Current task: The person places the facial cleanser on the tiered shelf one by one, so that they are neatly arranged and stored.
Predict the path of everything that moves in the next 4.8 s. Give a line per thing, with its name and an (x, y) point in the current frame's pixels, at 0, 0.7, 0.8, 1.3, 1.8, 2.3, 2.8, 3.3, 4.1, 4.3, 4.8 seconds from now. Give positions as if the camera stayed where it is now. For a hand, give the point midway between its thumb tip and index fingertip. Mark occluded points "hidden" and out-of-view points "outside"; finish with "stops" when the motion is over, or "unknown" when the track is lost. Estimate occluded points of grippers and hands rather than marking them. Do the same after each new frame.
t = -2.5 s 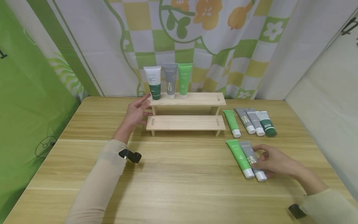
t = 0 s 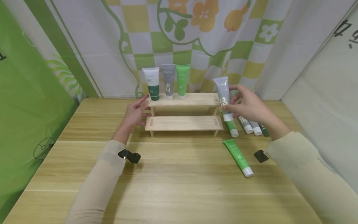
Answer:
grey cleanser tube: (224, 98) (206, 80) (204, 79) (200, 75) (198, 81) stops
right hand: (227, 98) (209, 82) (207, 81) (203, 79) (200, 82) (200, 83) (199, 83) (201, 84) (222, 103) (227, 115) (242, 140)

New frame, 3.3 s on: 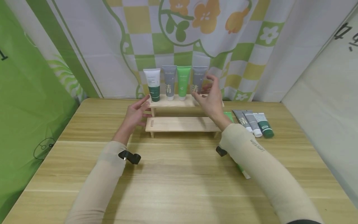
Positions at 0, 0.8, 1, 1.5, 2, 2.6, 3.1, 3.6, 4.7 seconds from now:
bright green cleanser tube: (238, 159) (238, 159) (238, 159) (238, 159) (238, 159) (238, 158) (238, 159) (237, 159) (231, 127)
right hand: (202, 85) (223, 104) (227, 117) (243, 141) (243, 152) (239, 156) (238, 156) (238, 157) (232, 127)

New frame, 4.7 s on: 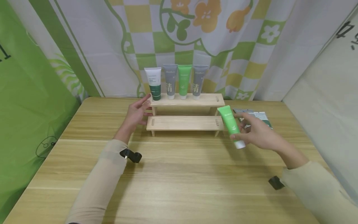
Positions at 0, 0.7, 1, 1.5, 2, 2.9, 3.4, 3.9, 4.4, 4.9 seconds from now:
bright green cleanser tube: (232, 126) (219, 93) (216, 82) stops
right hand: (233, 127) (221, 95) (218, 84) (216, 80) (215, 85) (216, 88) (243, 93) (275, 108) (279, 117) (269, 120)

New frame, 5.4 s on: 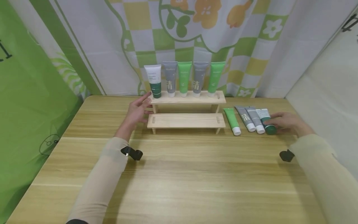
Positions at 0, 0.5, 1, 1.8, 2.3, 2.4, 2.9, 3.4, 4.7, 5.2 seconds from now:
white and dark green cleanser tube: (266, 121) (266, 121) (268, 119) (251, 105) (224, 104) (218, 105) (187, 107) (168, 109) (163, 108) (163, 109)
right hand: (269, 120) (269, 121) (270, 117) (252, 105) (227, 107) (222, 107) (190, 109) (171, 110) (166, 111) (176, 112)

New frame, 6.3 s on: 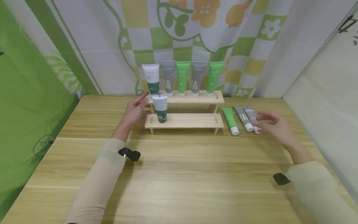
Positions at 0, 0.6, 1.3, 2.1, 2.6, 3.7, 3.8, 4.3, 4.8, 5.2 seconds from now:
grey cleanser tube: (252, 119) (252, 119) (252, 119) (253, 120) (253, 120) (232, 112) (226, 112) (200, 110) (181, 109) (177, 107)
right hand: (256, 118) (264, 117) (257, 116) (254, 117) (255, 117) (234, 110) (229, 110) (204, 110) (186, 109) (182, 107)

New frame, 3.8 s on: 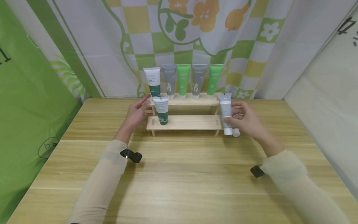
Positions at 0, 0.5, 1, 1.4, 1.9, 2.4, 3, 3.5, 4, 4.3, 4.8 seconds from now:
grey cleanser tube: (227, 114) (201, 112) (182, 111) (178, 109) stops
right hand: (229, 112) (205, 112) (187, 111) (183, 109) (182, 109) (182, 110) (201, 110) (232, 109) (251, 109) (256, 110) (254, 114)

